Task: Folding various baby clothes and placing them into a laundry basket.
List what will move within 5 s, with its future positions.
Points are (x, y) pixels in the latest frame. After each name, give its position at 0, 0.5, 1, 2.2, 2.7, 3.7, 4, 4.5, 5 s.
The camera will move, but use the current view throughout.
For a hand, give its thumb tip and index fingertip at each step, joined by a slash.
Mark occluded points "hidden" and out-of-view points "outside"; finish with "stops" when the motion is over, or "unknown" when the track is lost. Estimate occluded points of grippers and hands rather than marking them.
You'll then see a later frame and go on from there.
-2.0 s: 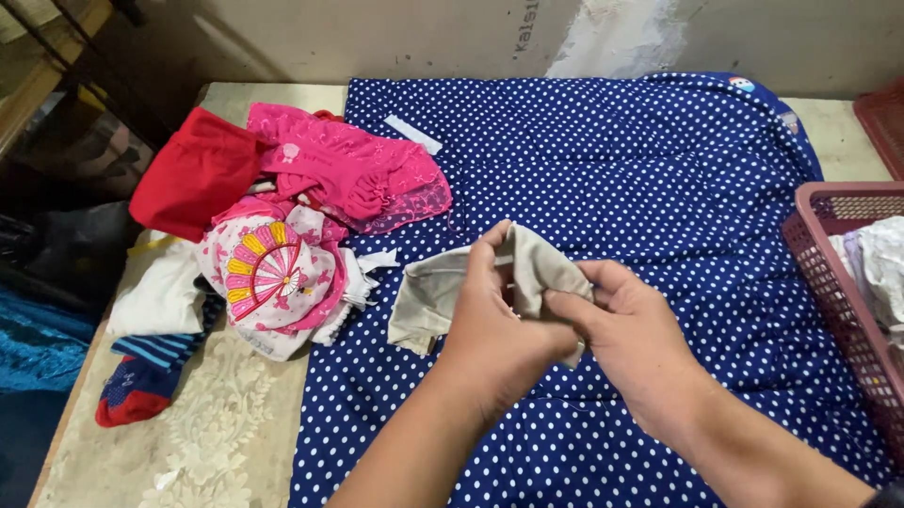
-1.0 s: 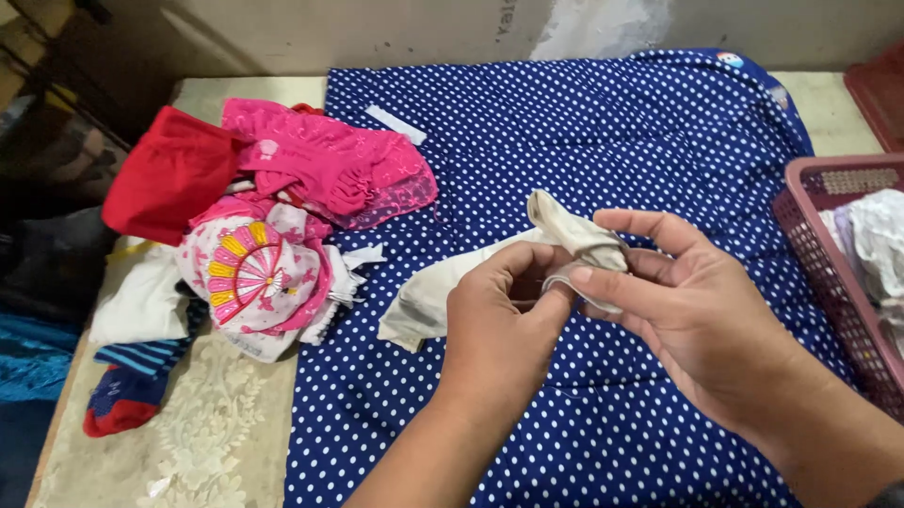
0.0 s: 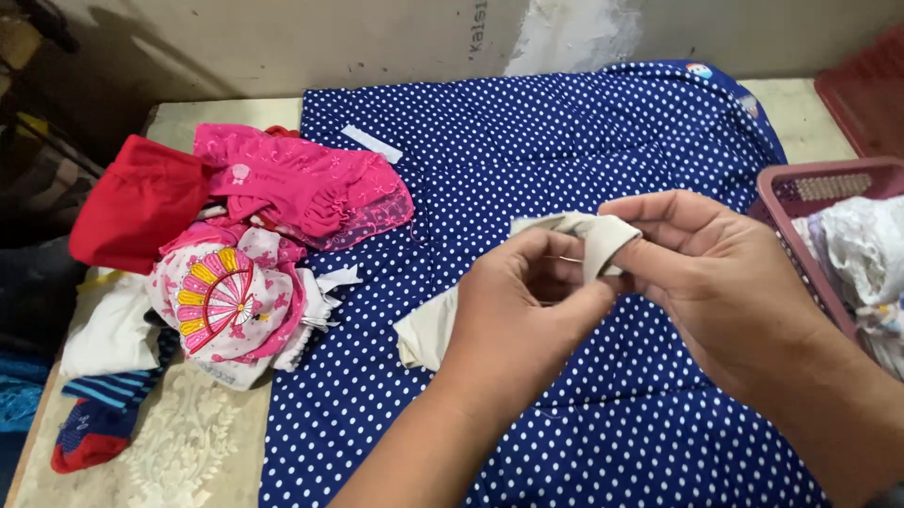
cream child's underpants with cartoon girl print: (558, 233) (629, 270) (649, 301) (662, 323) (667, 268) (590, 259) (589, 252) (585, 248) (594, 244)
left hand: (612, 283)/(605, 267) (606, 222)/(608, 250) (586, 223)/(609, 245) (637, 225)/(603, 250) (526, 164)/(507, 212) (429, 198)/(416, 202) (405, 218)/(386, 218) (382, 200)/(400, 193) (438, 156)/(433, 167)
right hand: (615, 238)/(605, 213) (643, 217)/(632, 199) (669, 194)/(634, 207) (658, 257)/(656, 246) (711, 227)/(710, 222) (768, 222)/(758, 204) (776, 216)/(774, 199) (766, 201)/(760, 193) (789, 182)/(759, 212)

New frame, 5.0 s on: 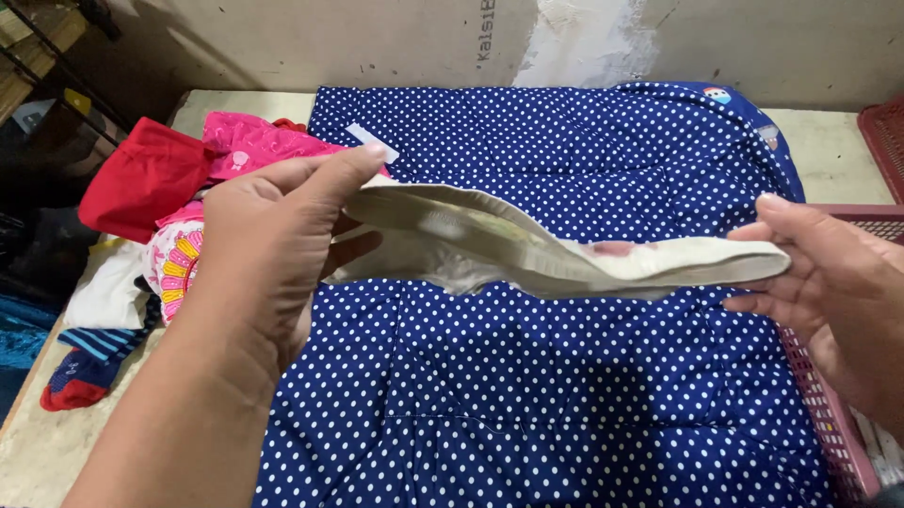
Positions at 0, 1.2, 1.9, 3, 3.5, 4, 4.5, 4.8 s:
cream child's underpants with cartoon girl print: (537, 257) (535, 274) (550, 314) (516, 335) (513, 353) (556, 323) (557, 323) (549, 303)
left hand: (369, 155)/(374, 165) (320, 179)/(338, 202) (367, 231)/(383, 216) (407, 371)/(392, 341) (416, 388)/(395, 357) (563, 389)/(561, 353) (559, 386)/(519, 336) (508, 393)/(508, 375)
right hand: (760, 214)/(731, 243) (755, 231)/(713, 262) (730, 247)/(708, 255) (651, 404)/(641, 379) (656, 431)/(649, 415) (533, 439)/(529, 389) (581, 288)/(537, 305) (648, 252)/(608, 261)

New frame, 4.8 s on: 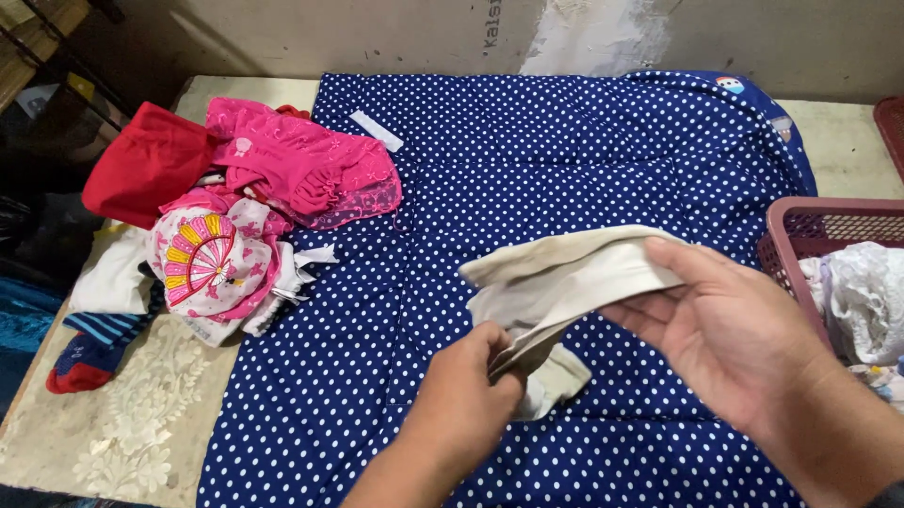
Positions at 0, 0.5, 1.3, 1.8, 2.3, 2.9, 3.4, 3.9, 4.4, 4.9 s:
cream child's underpants with cartoon girl print: (554, 289) (562, 352) (542, 289) (531, 318) (543, 351) (543, 381) (531, 372) (529, 370) (529, 359) (532, 349)
left hand: (511, 378)/(511, 361) (422, 389)/(421, 374) (422, 338)/(415, 323) (407, 363)/(410, 358) (397, 364)/(414, 361) (405, 371)/(403, 360) (398, 344)/(404, 350) (399, 330)/(404, 324) (398, 323)/(394, 318) (400, 316)/(396, 313)
right hand: (657, 237)/(614, 247) (716, 345)/(697, 356) (705, 322)/(702, 300) (676, 387)/(676, 383) (736, 395)/(716, 390) (698, 388)/(696, 397) (674, 346)/(668, 360) (656, 342)/(638, 320) (657, 322)/(663, 307) (653, 307)/(656, 299)

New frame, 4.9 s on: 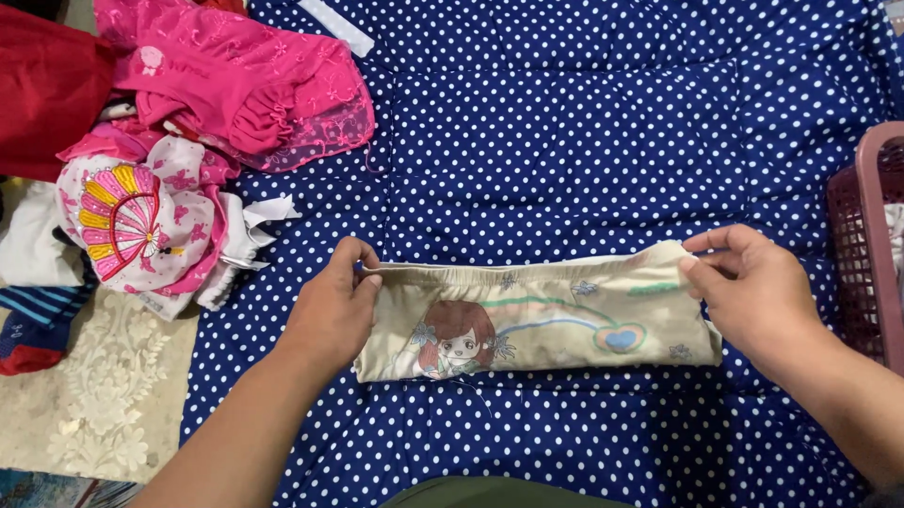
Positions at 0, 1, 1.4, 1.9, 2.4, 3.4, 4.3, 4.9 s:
cream child's underpants with cartoon girl print: (534, 316) (526, 315) (524, 315) (555, 313) (587, 380) (579, 310) (541, 358) (547, 368)
left hand: (377, 280)/(373, 275) (435, 350)/(435, 290) (402, 333)/(341, 314) (488, 328)/(491, 308) (537, 427)/(591, 399) (386, 315)/(438, 310) (411, 377)/(375, 365) (392, 388)/(374, 363)
right hand: (684, 266)/(687, 253) (609, 340)/(604, 285) (625, 330)/(656, 280) (581, 340)/(583, 266) (573, 408)/(526, 314) (687, 341)/(684, 307) (675, 383)/(685, 356) (715, 326)/(709, 316)

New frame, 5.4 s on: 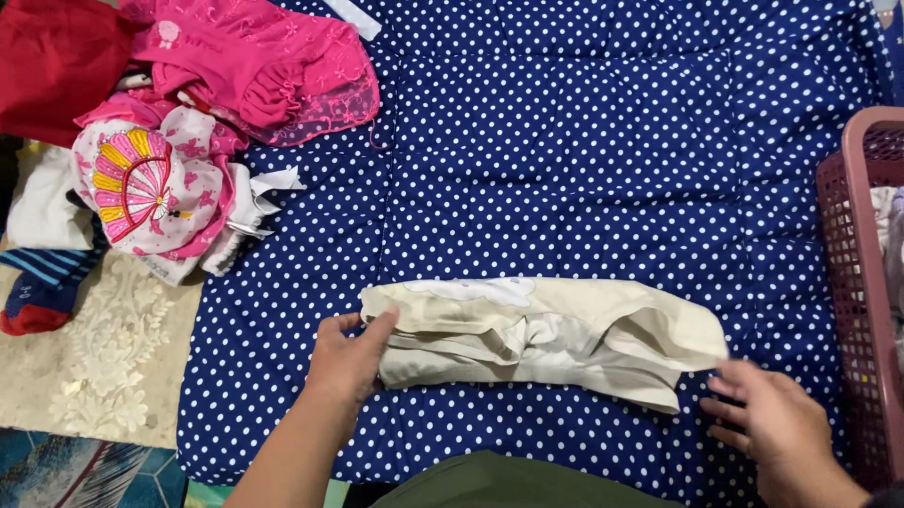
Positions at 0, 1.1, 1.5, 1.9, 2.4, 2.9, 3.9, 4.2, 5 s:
cream child's underpants with cartoon girl print: (540, 336) (548, 299) (603, 76) (534, 253) (538, 294) (546, 314) (541, 308) stops
left hand: (397, 316)/(360, 318) (393, 270)/(349, 246) (350, 21)/outside (371, 333)/(391, 281) (372, 357)/(362, 358) (374, 306)/(393, 303) (395, 267)/(393, 275) (456, 317)/(457, 294) (442, 329)/(414, 272)
right hand: (719, 369)/(720, 375) (693, 314)/(700, 310) (880, 81)/(885, 60) (717, 368)/(694, 322) (719, 356)/(700, 322) (721, 327)/(710, 332) (683, 293)/(686, 294) (566, 336)/(569, 255) (656, 327)/(692, 270)

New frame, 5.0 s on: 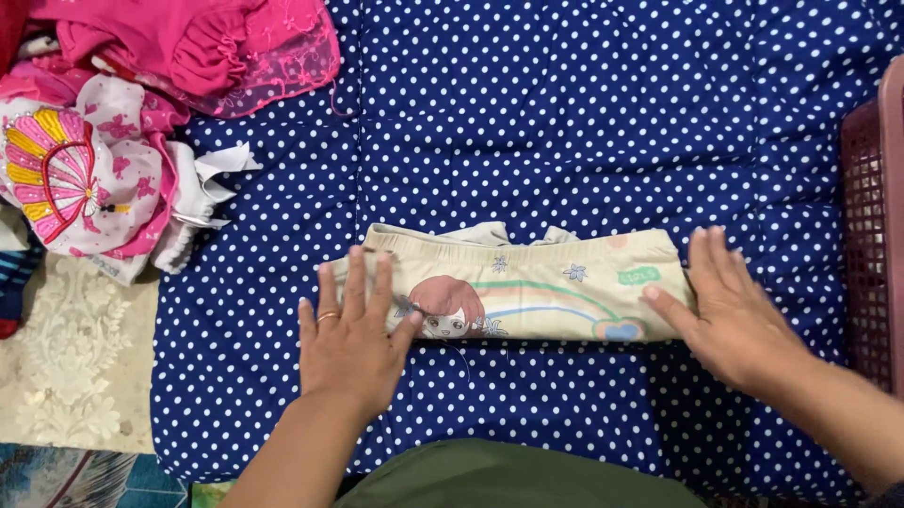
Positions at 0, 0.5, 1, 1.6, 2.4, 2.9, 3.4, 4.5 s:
cream child's underpants with cartoon girl print: (523, 289) (524, 291) (527, 296) (521, 322) (523, 321) (554, 310) (565, 316) (585, 311)
left hand: (417, 315)/(385, 252) (374, 305)/(341, 297) (357, 320)/(341, 309) (365, 332)/(357, 328) (466, 330)/(454, 302) (554, 376)/(537, 314) (508, 403)/(518, 328) (523, 432)/(562, 352)
right hand: (650, 300)/(691, 234) (679, 306)/(719, 306) (704, 306)/(720, 296) (615, 332)/(603, 319) (518, 295)/(500, 321) (538, 319)/(518, 311) (566, 327)/(570, 296) (694, 330)/(717, 320)

